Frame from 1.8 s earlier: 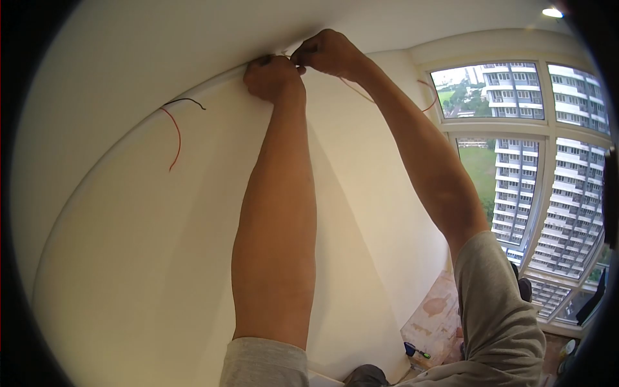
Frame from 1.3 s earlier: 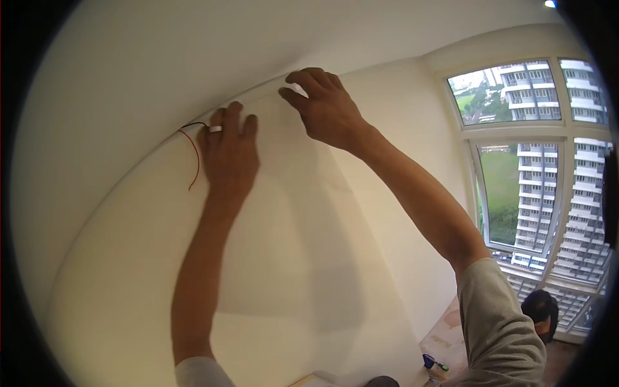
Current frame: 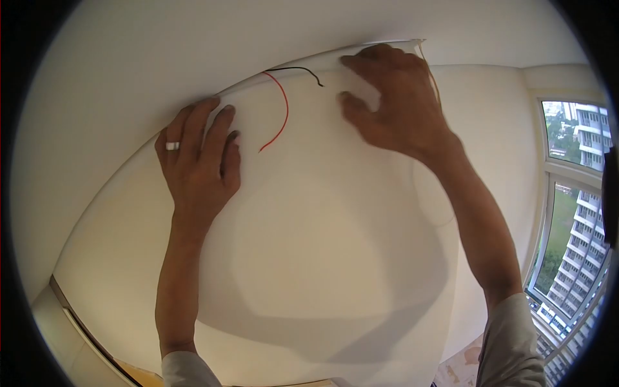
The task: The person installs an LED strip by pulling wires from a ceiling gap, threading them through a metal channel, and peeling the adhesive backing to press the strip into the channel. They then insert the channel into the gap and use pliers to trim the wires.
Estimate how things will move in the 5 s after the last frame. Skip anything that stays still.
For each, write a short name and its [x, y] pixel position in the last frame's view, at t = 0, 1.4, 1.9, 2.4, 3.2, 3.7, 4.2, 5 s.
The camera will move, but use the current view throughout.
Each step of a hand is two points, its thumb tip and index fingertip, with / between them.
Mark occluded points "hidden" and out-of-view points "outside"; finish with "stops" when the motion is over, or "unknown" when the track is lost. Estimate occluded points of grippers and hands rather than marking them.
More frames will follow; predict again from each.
long metal channel with red and black wires: [227, 91] [245, 77] [249, 78] [247, 76] [247, 72] [249, 70] [245, 73] [248, 77]
yellow LED strip with wire leads: [433, 85] [433, 85] [448, 52] [469, 58] [457, 96] [456, 90] [465, 84] [450, 52]
left hand: [225, 135]/[227, 110] [354, 97]/[364, 66] [395, 45]/[396, 49] [388, 38]/[397, 42] [395, 42]/[393, 43] [400, 50]/[404, 50] [400, 49]/[406, 51] [399, 38]/[408, 54]
right hand: [353, 93]/[354, 63] [366, 114]/[358, 93] [450, 58]/[447, 51] [438, 48]/[432, 42] [434, 72]/[419, 52] [440, 78]/[430, 46] [450, 75]/[429, 48] [453, 65]/[430, 50]

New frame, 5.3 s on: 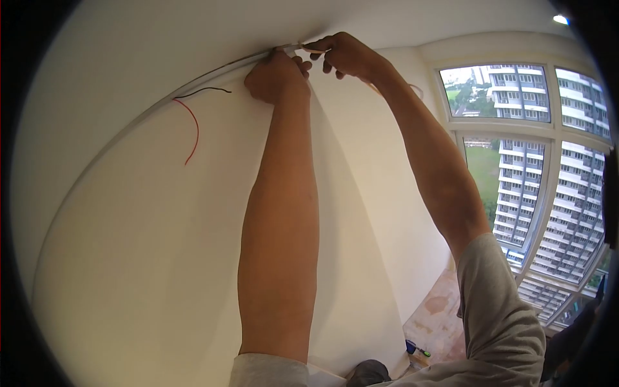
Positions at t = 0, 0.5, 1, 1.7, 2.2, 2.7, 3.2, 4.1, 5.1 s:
long metal channel with red and black wires: [166, 100] [165, 102] [240, 74] [240, 74] [240, 74] [240, 74] [240, 74] [215, 68] [212, 79]
yellow LED strip with wire leads: [339, 61] [333, 71] [314, 46] [322, 41] [324, 64] [338, 70] [365, 58] [358, 74] [370, 91]
left hand: [276, 47]/[289, 57] [287, 64]/[285, 58] [325, 88]/[322, 78] [343, 103]/[340, 100] [344, 104]/[345, 97] [332, 87]/[327, 72] [334, 45]/[338, 46] [322, 42]/[322, 39] [331, 42]/[331, 38]
right hand: [326, 60]/[306, 51] [305, 48]/[309, 62] [321, 45]/[326, 49] [331, 40]/[336, 36] [331, 39]/[331, 48] [328, 39]/[330, 45] [334, 38]/[334, 43] [262, 55]/[267, 54] [290, 52]/[298, 48]

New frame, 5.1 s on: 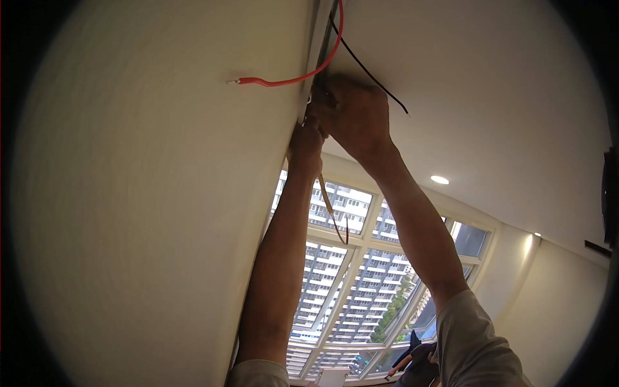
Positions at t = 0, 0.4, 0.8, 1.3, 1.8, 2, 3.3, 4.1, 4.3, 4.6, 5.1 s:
long metal channel with red and black wires: [323, 19] [324, 21] [325, 18] [333, 2] outside outside hidden [377, 258] [120, 319] outside outside
yellow LED strip with wire leads: [321, 180] [318, 184] [313, 186] [326, 179] [322, 188] [338, 188] stops
left hand: [316, 109]/[316, 105] [312, 107]/[316, 106] [311, 106]/[313, 108] [329, 118]/[314, 97] [337, 171]/[311, 157] [346, 279]/[306, 247] unknown
right hand: [321, 91]/[328, 95] [321, 95]/[329, 98] [319, 103]/[330, 102] [322, 106]/[330, 108] [318, 111]/[315, 100] [321, 116]/[324, 112] [290, 168]/[290, 164] [339, 195]/[354, 168] [360, 219]/[381, 191] [362, 206]/[331, 201] [338, 205]/[327, 221]

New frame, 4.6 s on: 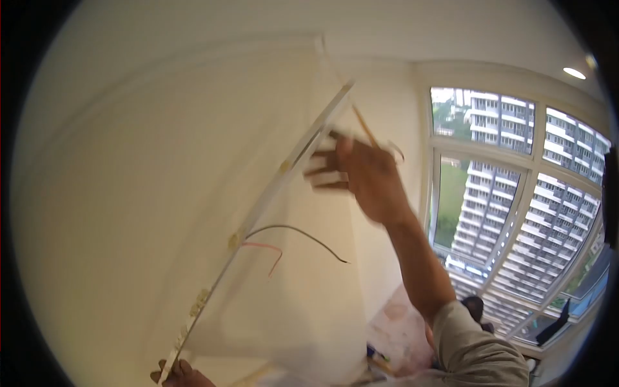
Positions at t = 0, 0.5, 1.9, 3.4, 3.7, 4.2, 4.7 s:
long metal channel with red and black wires: [219, 274] [220, 295] [210, 307] [259, 309] [279, 302] [249, 301] [225, 297]
left hand: [164, 381]/[156, 368] outside/[169, 381] [203, 339]/[188, 317] [244, 347]/[231, 343] [261, 342]/[249, 338] [235, 339]/[226, 338] [215, 336]/[207, 332]
right hand: [334, 143]/[318, 143] [305, 150]/[291, 169] [278, 134]/[265, 156] [354, 104]/[354, 111] [371, 125]/[366, 129] [382, 154]/[384, 143] outside

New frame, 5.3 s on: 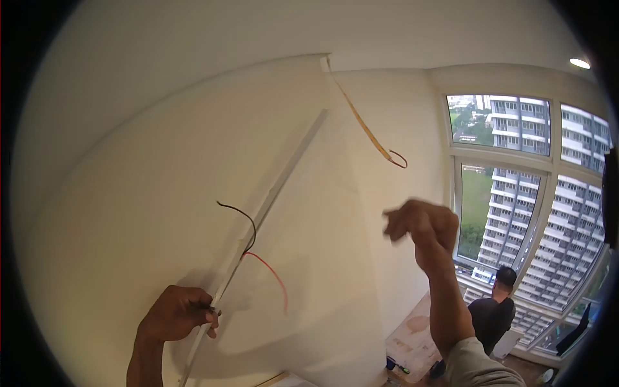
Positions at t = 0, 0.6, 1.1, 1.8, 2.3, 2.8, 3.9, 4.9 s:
long metal channel with red and black wires: [228, 276] [229, 280] [230, 281] [231, 212] [226, 196] [226, 203] [224, 221] [225, 206]
yellow LED strip with wire leads: [358, 117] [364, 123] [317, 129] [330, 126] [340, 119] [330, 120] [316, 119] [296, 108]
left hand: [215, 316]/[213, 316] [217, 320]/[215, 320] [215, 320]/[215, 318] [213, 258]/[212, 262] [206, 242]/[207, 247] [207, 253]/[202, 250] [213, 278]/[197, 271] [213, 264]/[196, 259]
right hand: [414, 214]/[405, 231] [383, 148]/[370, 152] [306, 157]/[302, 169] [311, 170]/[312, 180] [338, 105]/[317, 135] [316, 79]/[299, 94] [319, 87]/[322, 91] [303, 87]/[305, 87]

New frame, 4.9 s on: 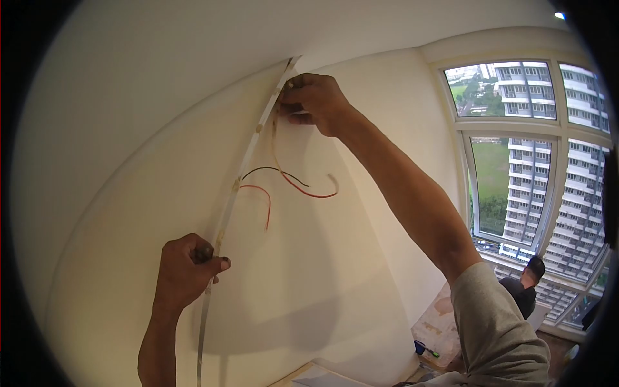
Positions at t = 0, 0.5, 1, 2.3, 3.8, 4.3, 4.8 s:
long metal channel with red and black wires: [227, 213] [233, 212] [234, 216] [256, 208] [248, 214] [245, 223] [245, 224]
yellow LED strip with wire leads: [276, 116] [275, 117] [277, 125] [282, 113] [278, 117] [273, 135] [270, 135]
left hand: [224, 264]/[209, 261] [230, 267]/[213, 261] [228, 225]/[218, 221] [281, 94]/[280, 99] [264, 117]/[275, 114] [244, 165]/[257, 159] [255, 152]/[264, 158]
right hand: [282, 94]/[284, 93] [278, 83]/[280, 93] [285, 80]/[282, 89] [291, 81]/[288, 92] [292, 73]/[288, 81] [297, 72]/[287, 79] [297, 69]/[288, 79]

